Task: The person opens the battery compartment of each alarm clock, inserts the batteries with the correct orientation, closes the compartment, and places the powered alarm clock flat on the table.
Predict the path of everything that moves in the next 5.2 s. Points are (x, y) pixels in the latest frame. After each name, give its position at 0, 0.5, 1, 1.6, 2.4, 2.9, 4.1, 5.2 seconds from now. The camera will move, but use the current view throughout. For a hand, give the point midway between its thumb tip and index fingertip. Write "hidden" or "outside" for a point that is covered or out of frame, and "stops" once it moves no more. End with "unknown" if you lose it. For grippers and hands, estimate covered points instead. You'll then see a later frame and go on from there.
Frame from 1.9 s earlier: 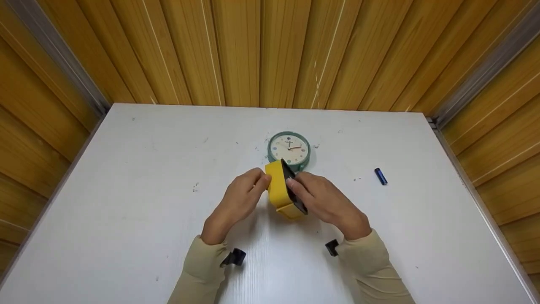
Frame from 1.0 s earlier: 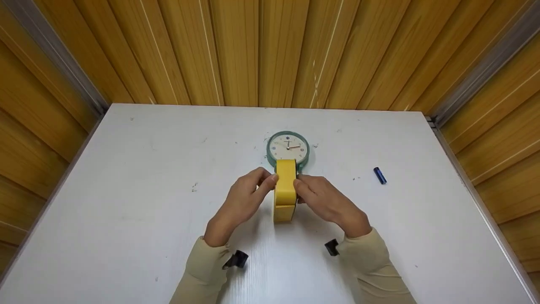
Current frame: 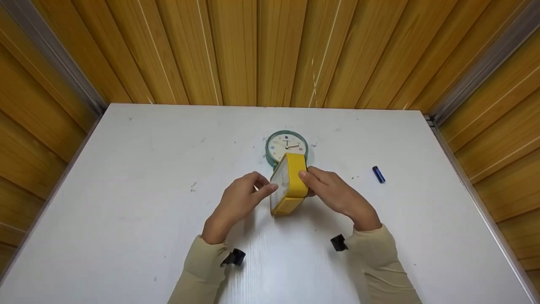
yellow rectangular alarm clock: (289, 184) (294, 184) (296, 184) (296, 184) (292, 186) (289, 188) (277, 193) (268, 192)
left hand: (278, 189) (279, 203) (275, 207) (272, 205) (268, 202) (265, 202) (254, 200) (241, 193)
right hand: (304, 181) (316, 177) (325, 181) (328, 182) (328, 186) (323, 191) (312, 195) (298, 197)

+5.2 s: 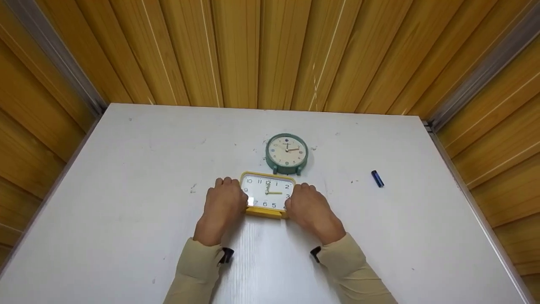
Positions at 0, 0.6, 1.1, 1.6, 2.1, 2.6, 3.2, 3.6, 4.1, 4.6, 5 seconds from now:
yellow rectangular alarm clock: (267, 194) (251, 194) (236, 189) (228, 185) (221, 178) (217, 172) (212, 165) (210, 161) stops
left hand: (241, 196) (226, 196) (211, 193) (204, 187) (197, 180) (194, 175) (190, 169) (188, 165) (185, 161) (185, 166) (185, 170)
right hand: (298, 200) (285, 205) (269, 196) (258, 191) (252, 183) (247, 175) (243, 170) (240, 166) (239, 162) (241, 166) (243, 177)

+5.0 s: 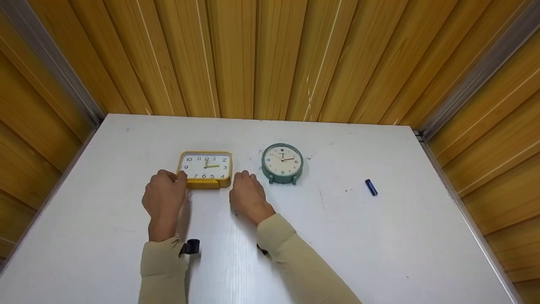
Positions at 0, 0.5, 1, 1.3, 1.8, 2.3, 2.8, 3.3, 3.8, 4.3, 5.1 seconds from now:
green round alarm clock: (283, 162) (283, 162) (283, 162) (283, 162) (283, 162) (282, 163) (283, 168) (284, 177) (284, 184) (282, 197) (281, 202)
left hand: (182, 180) (212, 185) (231, 186) (243, 185) (269, 180) (275, 182) (275, 188) (278, 199) (278, 207) (280, 226) (270, 226)
right hand: (240, 187) (242, 196) (247, 202) (261, 194) (301, 178) (300, 181) (300, 188) (305, 197) (305, 205) (307, 220) (309, 221)

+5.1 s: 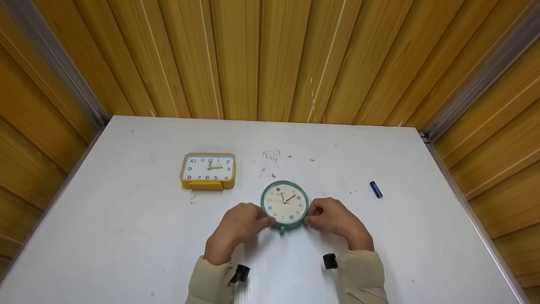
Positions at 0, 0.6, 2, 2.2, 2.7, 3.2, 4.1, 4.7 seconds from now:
green round alarm clock: (284, 204) (280, 210) (283, 202) (283, 203) (282, 205) (283, 204) (280, 198) (282, 192)
left hand: (273, 228) (258, 206) (263, 205) (263, 205) (262, 205) (263, 199) stops
right hand: (313, 224) (312, 218) (312, 204) stops

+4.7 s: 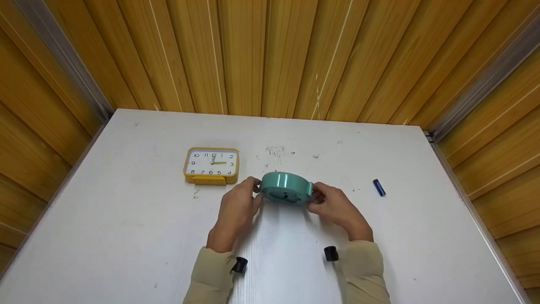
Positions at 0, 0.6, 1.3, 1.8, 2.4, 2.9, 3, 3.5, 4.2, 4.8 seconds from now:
green round alarm clock: (285, 188) (284, 186) (282, 185) (283, 186) (282, 189) (283, 194) (282, 195) (282, 198) stops
left hand: (266, 193) (266, 194) (267, 197) (269, 198) (271, 202) stops
right hand: (312, 203) (308, 197) (307, 197) (309, 201) (311, 203) (313, 207) (313, 208) (311, 211) (312, 215) (311, 217)

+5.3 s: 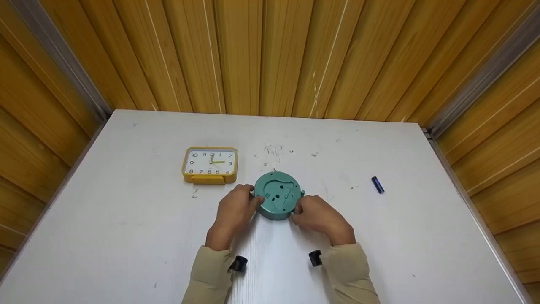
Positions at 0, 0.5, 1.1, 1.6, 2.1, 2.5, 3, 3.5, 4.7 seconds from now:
right hand: (302, 224) (299, 211) (285, 205) (283, 207) (284, 204) (284, 207) stops

